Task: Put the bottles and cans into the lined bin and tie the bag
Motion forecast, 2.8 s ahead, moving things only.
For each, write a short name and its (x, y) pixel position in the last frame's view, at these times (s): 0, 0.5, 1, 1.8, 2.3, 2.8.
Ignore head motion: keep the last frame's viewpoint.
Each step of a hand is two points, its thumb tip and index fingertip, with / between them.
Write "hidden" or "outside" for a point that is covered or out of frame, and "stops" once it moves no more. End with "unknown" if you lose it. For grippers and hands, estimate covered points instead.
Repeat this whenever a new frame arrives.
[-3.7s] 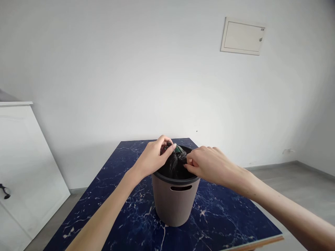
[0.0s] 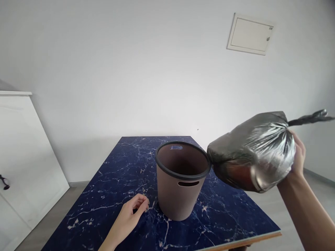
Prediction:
filled translucent black trash bag: hidden (240, 188) (226, 190) (222, 192) stops
left hand: (148, 199)/(149, 208) (153, 206)/(154, 214) (156, 215)/(157, 220) (156, 215)/(157, 219) (154, 217)/(155, 223) (153, 218)/(155, 224)

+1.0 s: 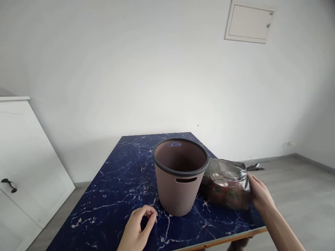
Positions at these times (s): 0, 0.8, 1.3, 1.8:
right hand: (242, 174)/(242, 173) (203, 152)/(200, 151) unknown

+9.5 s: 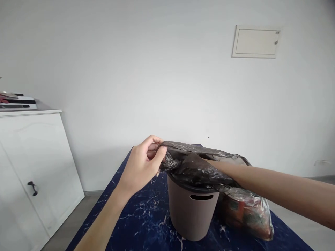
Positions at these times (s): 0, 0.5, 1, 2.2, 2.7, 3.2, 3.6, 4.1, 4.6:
empty black bin liner: (198, 167) (193, 167) (199, 166) (206, 182) (205, 185) (197, 187) (200, 190) (196, 191) (196, 191)
left hand: (167, 146)/(165, 153) (159, 145)/(158, 150) (163, 143)/(160, 149) (159, 149)/(155, 142) (175, 168)/(173, 180) (163, 159)/(162, 167) (173, 142)/(183, 145) (172, 146)/(178, 153) (170, 163)/(173, 160)

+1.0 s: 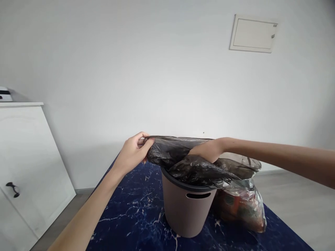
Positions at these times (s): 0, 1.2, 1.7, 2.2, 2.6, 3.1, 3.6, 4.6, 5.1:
mauve plastic bin with dark rim: (188, 198) (188, 198) (188, 198) (188, 198) (188, 198) (188, 198) (188, 198) (188, 182) (205, 155)
empty black bin liner: (196, 164) (203, 180) (204, 186) (194, 187) (198, 191) (193, 190) (192, 190) (189, 168) (205, 143)
left hand: (156, 138)/(153, 145) (152, 145)/(148, 138) (169, 167)/(167, 180) (156, 157)/(155, 165) (168, 137)/(178, 141) (166, 142)/(173, 150) (165, 160)/(168, 157) (144, 168)/(146, 177) (142, 173)/(144, 180)

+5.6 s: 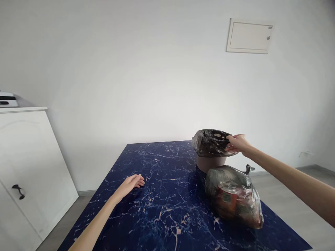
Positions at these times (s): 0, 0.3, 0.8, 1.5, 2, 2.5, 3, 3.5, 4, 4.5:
left hand: (143, 174)/(144, 181) (145, 176)/(146, 182) (157, 185)/(157, 177) (158, 189)/(155, 177) (159, 190)/(156, 178) (159, 190)/(157, 181) stops
right hand: (222, 136)/(230, 136) (225, 136)/(228, 137) (189, 209)/(188, 211) (195, 218)/(193, 225) stops

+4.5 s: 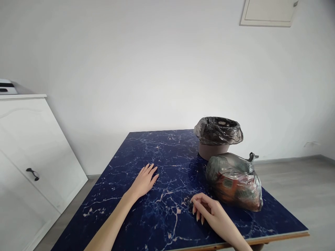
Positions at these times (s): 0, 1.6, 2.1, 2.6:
filled translucent black trash bag: (233, 182) (233, 182) (231, 179) (199, 175)
right hand: (193, 200)/(191, 206) (248, 187)/(242, 184) (253, 176)/(252, 171) (208, 191)/(208, 175)

